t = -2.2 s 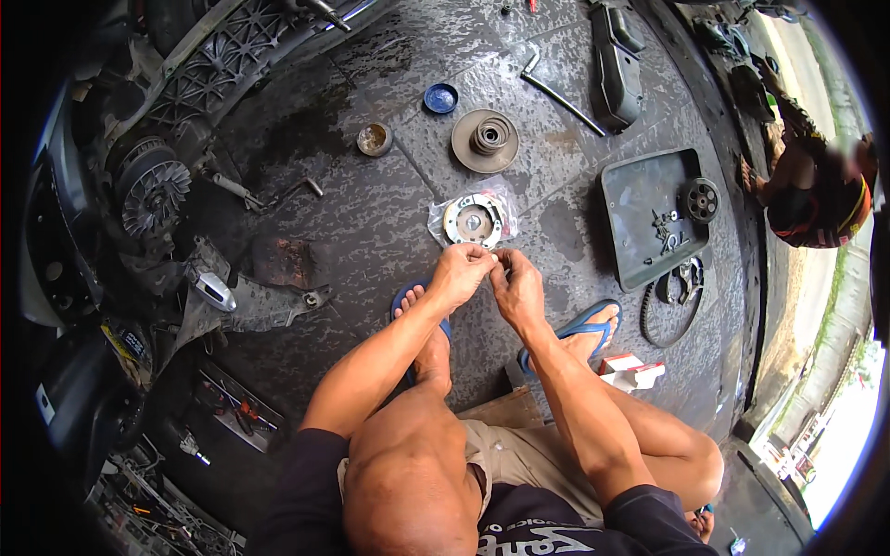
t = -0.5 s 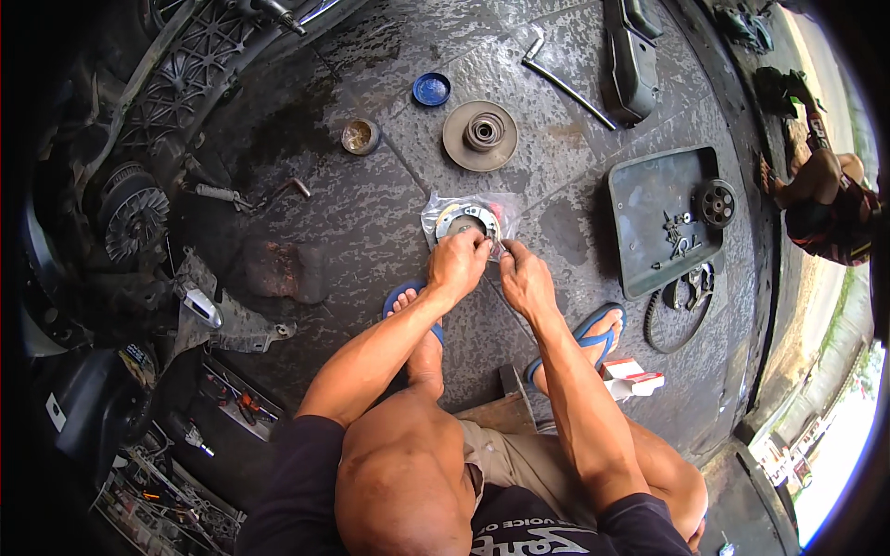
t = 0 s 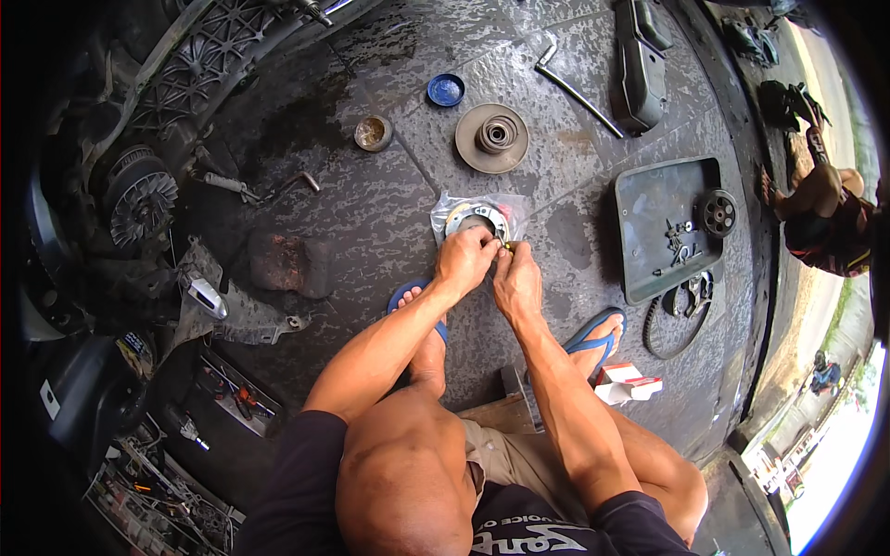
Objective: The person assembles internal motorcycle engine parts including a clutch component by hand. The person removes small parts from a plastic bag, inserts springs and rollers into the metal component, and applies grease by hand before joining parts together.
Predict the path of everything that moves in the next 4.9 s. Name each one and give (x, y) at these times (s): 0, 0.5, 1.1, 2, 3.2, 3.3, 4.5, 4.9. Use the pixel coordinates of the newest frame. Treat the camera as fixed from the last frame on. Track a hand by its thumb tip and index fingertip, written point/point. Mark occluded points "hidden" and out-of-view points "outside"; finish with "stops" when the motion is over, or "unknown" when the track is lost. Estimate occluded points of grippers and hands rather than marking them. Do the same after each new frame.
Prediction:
small yellow-handled screwdriver: (509, 246) (500, 239) (527, 213) (497, 218) (497, 257) (499, 258) (514, 239) (541, 248)
left hand: (498, 242)/(491, 241) (499, 239)/(494, 239) (498, 243)/(491, 243) (465, 241)/(445, 254) (473, 225)/(494, 212) (472, 218)/(497, 212) (499, 230)/(497, 237) (499, 229)/(493, 239)
right hand: (504, 250)/(510, 250) (504, 241)/(515, 246) (540, 219)/(548, 217) (491, 227)/(512, 221) (479, 255)/(487, 241) (485, 251)/(491, 241) (504, 244)/(508, 233) (529, 246)/(530, 240)

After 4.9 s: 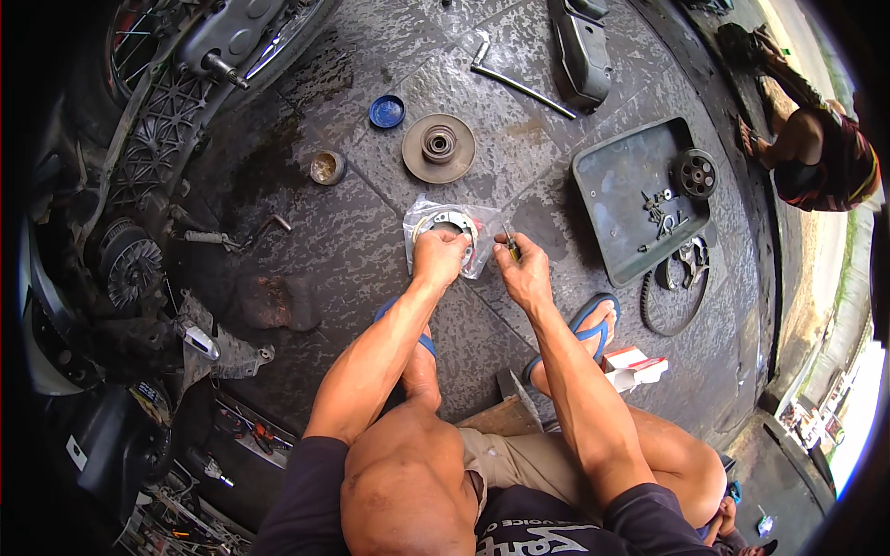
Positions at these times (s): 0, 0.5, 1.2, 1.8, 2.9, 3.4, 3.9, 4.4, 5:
small yellow-handled screwdriver: (512, 246) (486, 242) hidden hidden (517, 223) (489, 252) (504, 246) (508, 236) (500, 232)
left hand: (469, 235)/(465, 246) (471, 236)/(462, 238) (477, 236)/(465, 237) (480, 232)/(468, 235) (463, 244)/(455, 241) (458, 229)/(472, 217) (484, 266)/(485, 252) (470, 218)/(473, 223) (472, 215)/(471, 221)
right hand: (499, 247)/(501, 241) (495, 240)/(495, 241) (474, 232)/(482, 228) (486, 222)/(493, 221) (516, 226)/(518, 231) (473, 251)/(481, 240) (496, 255)/(505, 255) (497, 239)/(500, 242) (489, 230)/(493, 230)

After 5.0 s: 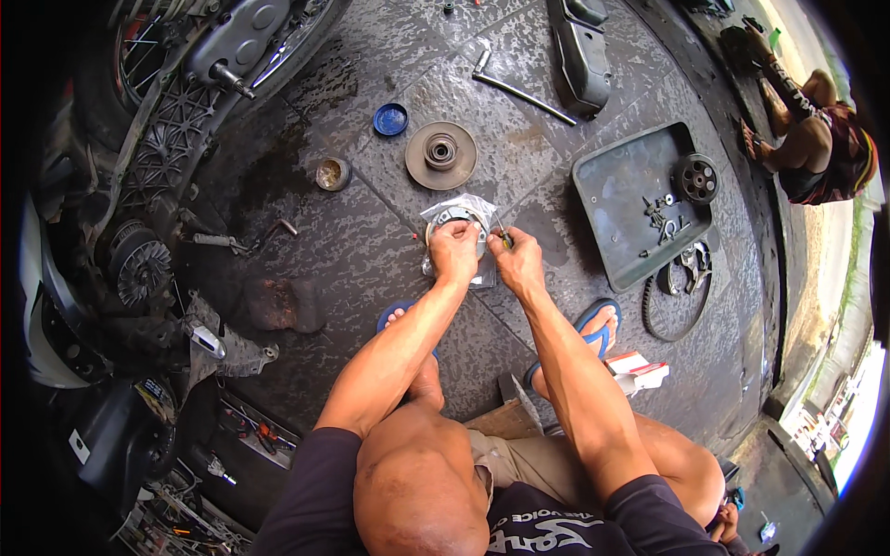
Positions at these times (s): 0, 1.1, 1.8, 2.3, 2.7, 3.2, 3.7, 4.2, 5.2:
round metal clutch shoe assembly: (456, 229) (456, 237) (450, 234) (453, 238) (462, 243) (467, 244) (438, 232) (447, 242) (435, 217)
small yellow-handled screwdriver: (505, 238) (492, 245) (491, 196) (491, 154) (512, 253) (524, 247) (485, 247) (493, 258) (489, 254)
left hand: (477, 221)/(476, 227) (484, 242)/(473, 240) (485, 240)/(480, 242) (488, 238)/(480, 244) (442, 235)/(430, 221) (461, 249)/(449, 230) (426, 204)/(425, 203) (447, 211)/(440, 204) (418, 191)/(433, 193)
right hand: (494, 236)/(498, 236) (493, 244)/(501, 252) (479, 231)/(486, 223) (505, 164)/(523, 164) (505, 254)/(508, 262) (518, 250)/(509, 251) (491, 246)/(484, 248) (500, 253)/(507, 260) (496, 251)/(489, 271)

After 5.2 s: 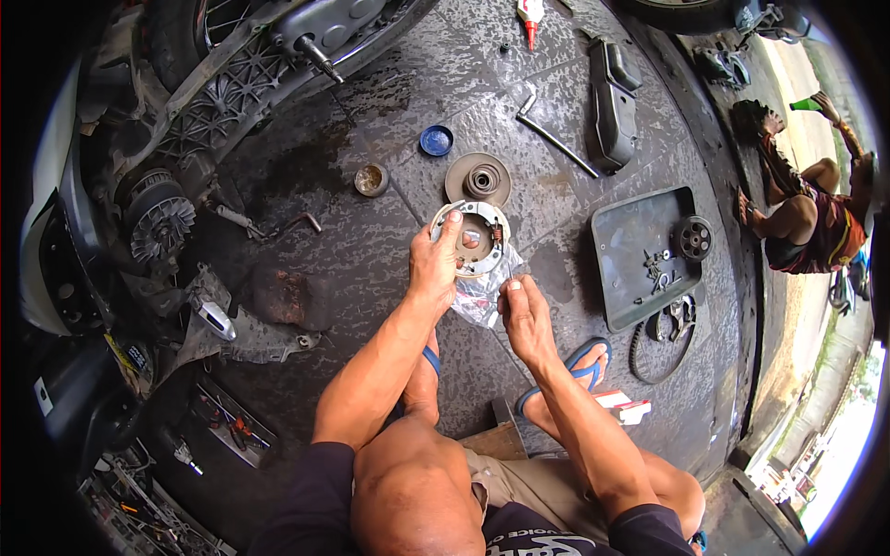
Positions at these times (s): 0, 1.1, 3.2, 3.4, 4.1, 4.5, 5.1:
round metal clutch shoe assembly: (470, 239) (483, 242) (473, 272) stops
small yellow-handled screwdriver: (512, 281) (564, 245) (518, 324) stops
left hand: (455, 212)/(466, 216) (474, 222)/(482, 218) (416, 247)/(407, 252) (422, 246)/(412, 251) (499, 286)/(502, 278) (475, 294)/(479, 296) (442, 278)/(445, 289)
right hand: (518, 279)/(506, 297) (538, 246)/(537, 259) (611, 286)/(613, 283) (610, 285)/(613, 285) (532, 272)/(532, 277) (487, 295)/(489, 294) (496, 259)/(498, 254)

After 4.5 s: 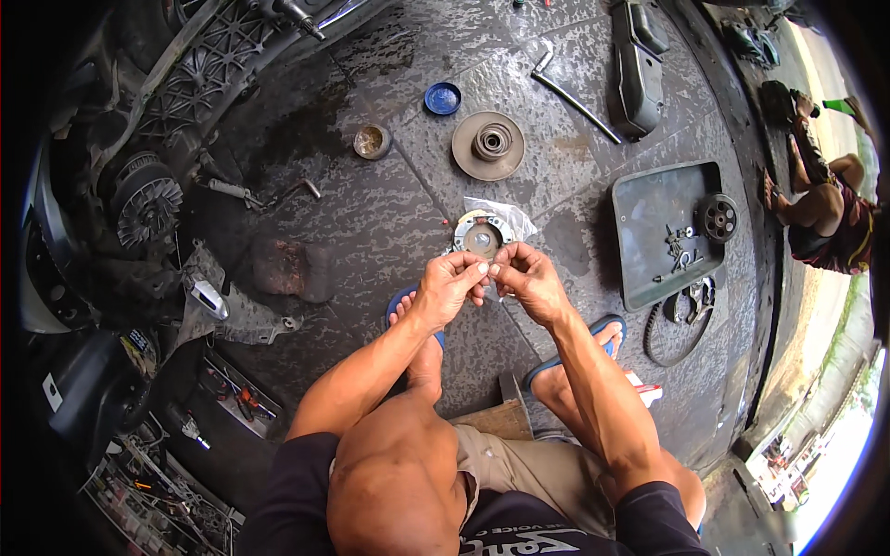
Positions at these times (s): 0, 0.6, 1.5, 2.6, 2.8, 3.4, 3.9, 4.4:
left hand: (482, 264)/(487, 266) (448, 245)/(452, 257) (445, 240)/(449, 249) (447, 243)/(451, 246) (445, 239)/(448, 244) (446, 240)/(446, 244) (443, 238)/(444, 244) (438, 233)/(440, 239)
right hand: (494, 266)/(497, 265) (507, 226)/(510, 221) (501, 229)/(505, 223) (457, 254)/(464, 247) (456, 262)/(459, 249) (627, 218)/(631, 215) (621, 218)/(626, 220) (508, 262)/(507, 255)

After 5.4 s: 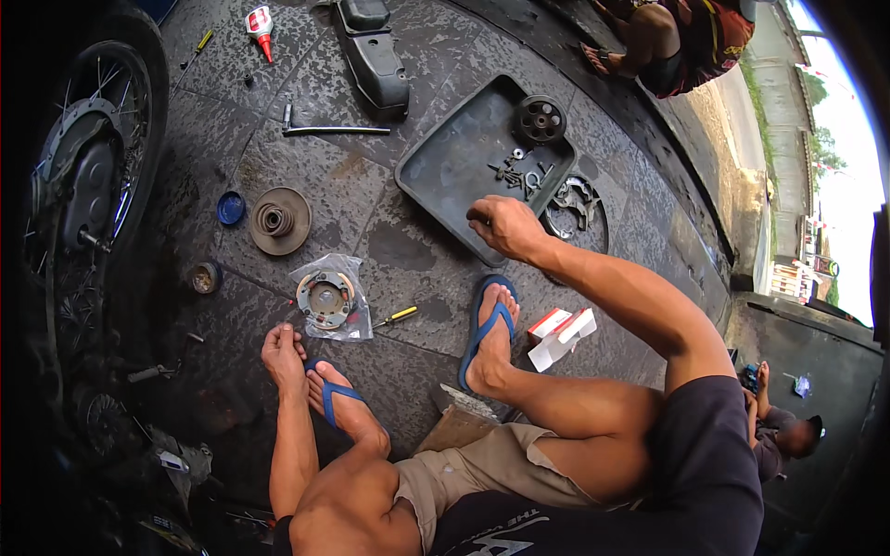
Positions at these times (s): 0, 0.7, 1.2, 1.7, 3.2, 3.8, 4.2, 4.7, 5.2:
left hand: (289, 323)/(294, 327) (300, 322)/(305, 329) (398, 304)/(403, 308) (395, 307)/(397, 316) (338, 319)/(344, 326) (335, 292)/(345, 297) (337, 310)/(348, 311) (331, 334)/(340, 335) (284, 500)/(291, 500)
right hand: (476, 224)/(475, 218) (485, 210)/(484, 208) (408, 298)/(405, 300) (455, 269)/(453, 263) (466, 236)/(468, 231) (346, 292)/(349, 296) (340, 259)/(349, 259) (349, 249)/(357, 247) (358, 244)/(362, 240)

